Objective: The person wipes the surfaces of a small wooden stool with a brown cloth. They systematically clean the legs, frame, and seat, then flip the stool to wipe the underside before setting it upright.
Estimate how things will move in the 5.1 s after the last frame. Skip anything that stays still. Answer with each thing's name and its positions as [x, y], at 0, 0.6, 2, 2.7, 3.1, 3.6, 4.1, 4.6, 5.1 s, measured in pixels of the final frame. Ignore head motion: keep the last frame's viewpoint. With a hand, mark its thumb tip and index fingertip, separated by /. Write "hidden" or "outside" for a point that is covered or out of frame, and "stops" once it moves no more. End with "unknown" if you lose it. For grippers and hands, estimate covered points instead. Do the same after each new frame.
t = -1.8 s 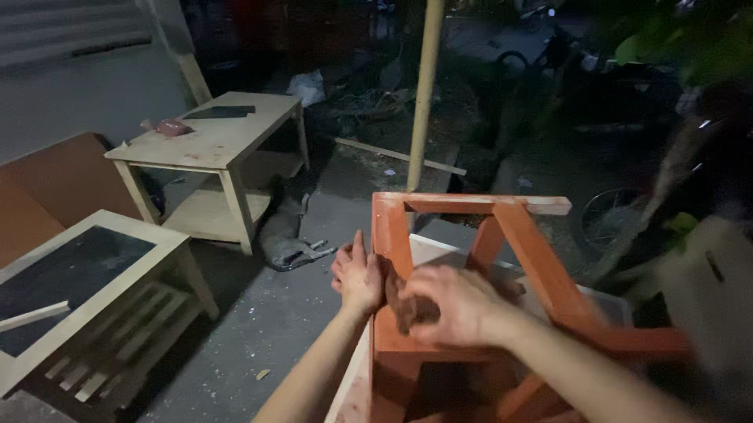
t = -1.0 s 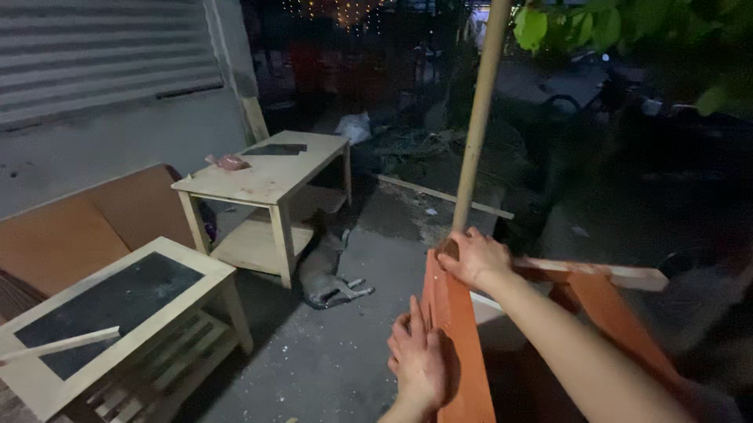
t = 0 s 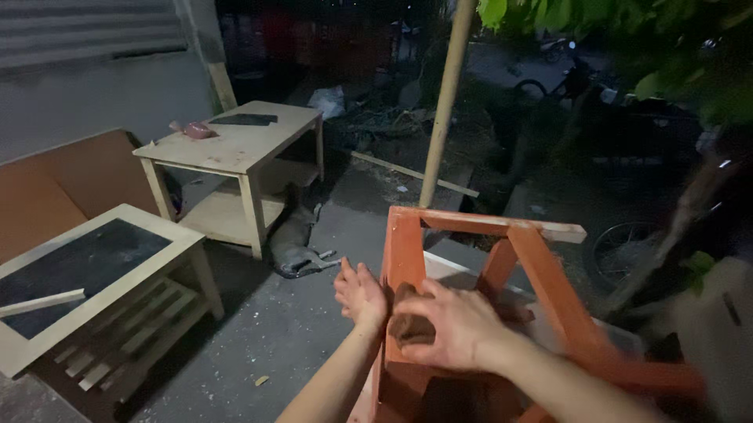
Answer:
small orange wooden stool: [500, 323] [488, 295] [494, 313] [477, 288] [479, 294] [469, 288] [458, 295] stops
brown cloth: [409, 320] [404, 227] [407, 309] [409, 214] [528, 222] [388, 214] [544, 224] [425, 217] [491, 215]
left hand: [364, 266]/[343, 261] [389, 275]/[374, 269] [357, 257]/[347, 257] [384, 254]/[370, 240] [393, 254]/[380, 236] [375, 259]/[368, 244] [368, 263]/[363, 238] [367, 261]/[358, 238] [369, 252]/[343, 228]
right hand: [410, 353]/[400, 313] [397, 237]/[403, 215] [405, 333]/[398, 304] [401, 223]/[409, 214] [520, 228]/[534, 209] [375, 228]/[385, 213] [532, 229]/[544, 221] [422, 231]/[427, 223] [487, 230]/[491, 220]

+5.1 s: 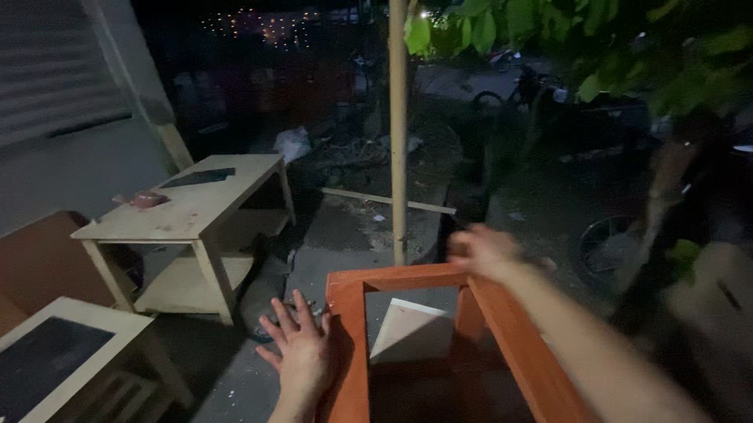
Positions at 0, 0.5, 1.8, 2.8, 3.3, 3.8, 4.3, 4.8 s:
small orange wooden stool: [435, 347] [431, 353] [438, 351] [460, 342] [461, 340] [462, 342] [465, 342] [468, 357]
brown cloth: [459, 248] [443, 250] [521, 248] [360, 296] [366, 297] [357, 260] [353, 257] [349, 290]
left hand: [329, 315]/[297, 291] [323, 320]/[292, 297] [328, 322]/[301, 302] [350, 318]/[320, 294] [353, 316]/[326, 290] [355, 313]/[326, 287] [359, 314]/[330, 291] [314, 308]/[303, 303]
right hand: [458, 265]/[460, 253] [438, 266]/[443, 258] [512, 256]/[519, 246] [359, 313]/[358, 304] [364, 315]/[359, 300] [355, 272]/[357, 260] [349, 268]/[351, 254] [340, 303]/[344, 279]

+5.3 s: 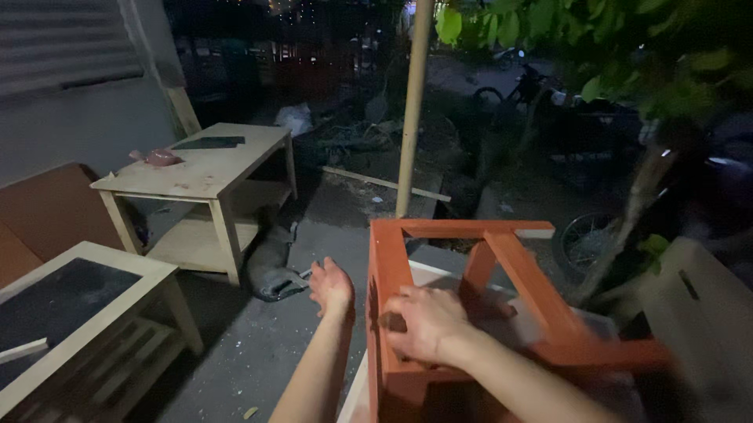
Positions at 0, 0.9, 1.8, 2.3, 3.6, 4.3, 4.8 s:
small orange wooden stool: [488, 323] [473, 304] [444, 293] [426, 295] [422, 297] [419, 296] [416, 299]
brown cloth: [394, 321] [366, 254] [481, 237] [490, 233] [492, 240] [499, 250] [504, 242]
left hand: [327, 259]/[313, 263] [330, 257]/[334, 261] [359, 282]/[357, 252] [383, 281]/[356, 257] [413, 312]/[388, 278] [414, 326]/[389, 291] [413, 328]/[389, 291]
right hand: [388, 339]/[389, 319] [363, 265]/[366, 246] [491, 228]/[497, 216] [491, 245]/[484, 227] [524, 255]/[504, 233] [523, 261]/[499, 244] [538, 238]/[506, 230]

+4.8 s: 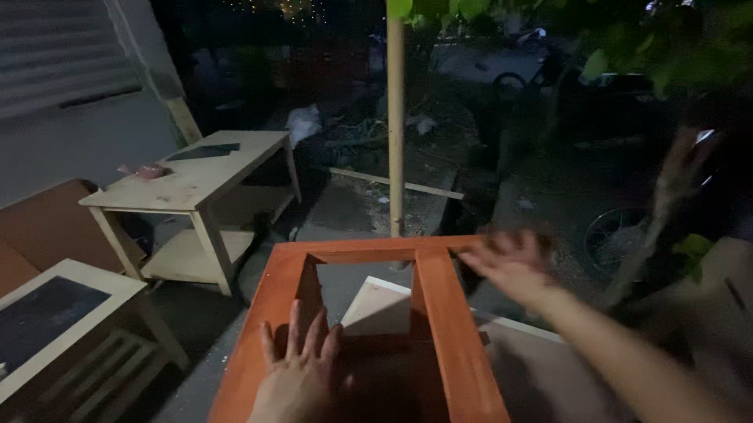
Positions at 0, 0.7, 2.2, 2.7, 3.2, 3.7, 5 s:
small orange wooden stool: [365, 335] [373, 331] [379, 329] [390, 329] [378, 327] [392, 356] [437, 353]
brown cloth: [494, 255] [517, 255] [489, 251] [430, 213] [352, 246] [441, 246] [275, 311]
left hand: [354, 375]/[334, 325] [363, 377]/[341, 329] [373, 383]/[346, 331] [341, 361]/[347, 313] [355, 354]/[322, 301] [302, 328]/[277, 295] [261, 320]/[281, 316]
right hand: [535, 250]/[497, 239] [533, 275]/[494, 242] [507, 278]/[470, 255] [436, 240]/[403, 233] [378, 254]/[357, 248] [422, 273]/[428, 249] [313, 297]/[313, 276]

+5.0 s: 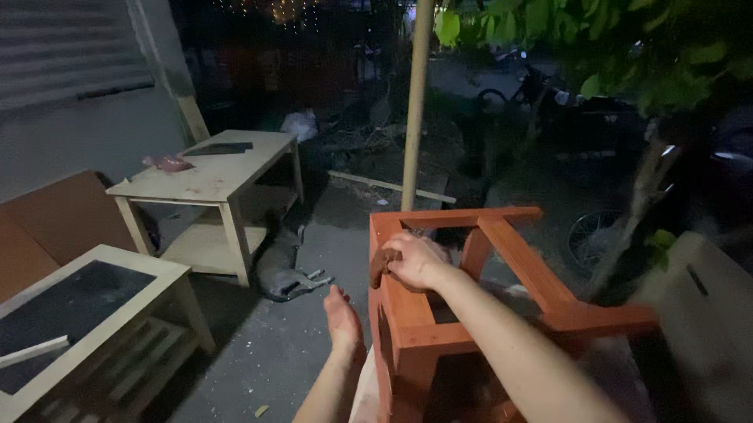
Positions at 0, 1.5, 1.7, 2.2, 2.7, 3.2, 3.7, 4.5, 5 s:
small orange wooden stool: [482, 311] [462, 294] [462, 302] [471, 311] [468, 313] [476, 319] [451, 292] [543, 303] [577, 320]
brown cloth: [382, 263] [454, 379] [444, 371] outside outside stops
left hand: [332, 287]/[341, 287] [348, 324]/[360, 320] [366, 336]/[377, 332] [384, 358]/[375, 348] [368, 350]/[375, 349] [345, 336]/[354, 340] [289, 327]/[298, 342] [400, 222]/[419, 245] [432, 235]/[447, 254]
right hand: [387, 263]/[383, 247] [459, 348]/[460, 335] [450, 336]/[457, 332] outside/[530, 415] [475, 297]/[472, 293] [441, 240]/[423, 279] [493, 170]/[445, 214] [750, 260]/[669, 265] outside/[746, 283]

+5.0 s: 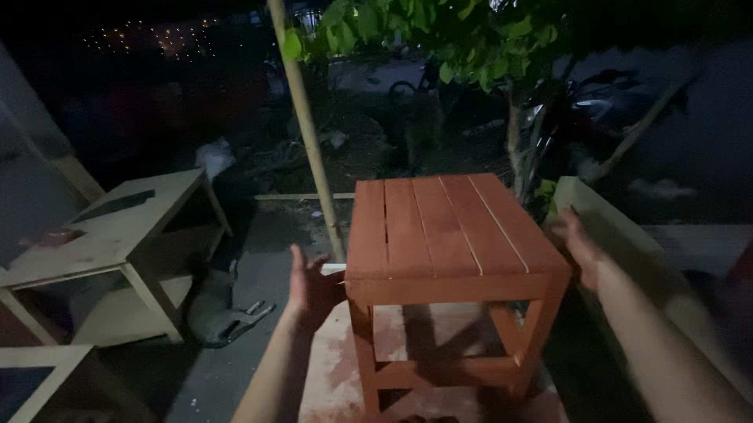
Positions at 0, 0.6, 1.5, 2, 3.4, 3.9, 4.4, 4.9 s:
small orange wooden stool: [453, 282] [464, 274] [470, 272] [473, 273] [462, 285] [466, 255] [470, 260] [472, 262]
brown cloth: outside outside [407, 292] [398, 290] [366, 242] [360, 212] [377, 247] [381, 257]
left hand: [292, 246]/[327, 257] [307, 298]/[330, 302] [334, 275]/[363, 276] [347, 265]/[388, 267] [367, 240]/[346, 214] [344, 205]/[343, 196] [381, 232]/[386, 231] [387, 242]/[390, 238]
right hand: [570, 213]/[565, 214] outside/[423, 399] [427, 318]/[425, 285] [393, 301]/[380, 284] [384, 207]/[388, 195] [397, 218]/[404, 209] [405, 213]/[409, 221] [410, 226]/[418, 220]

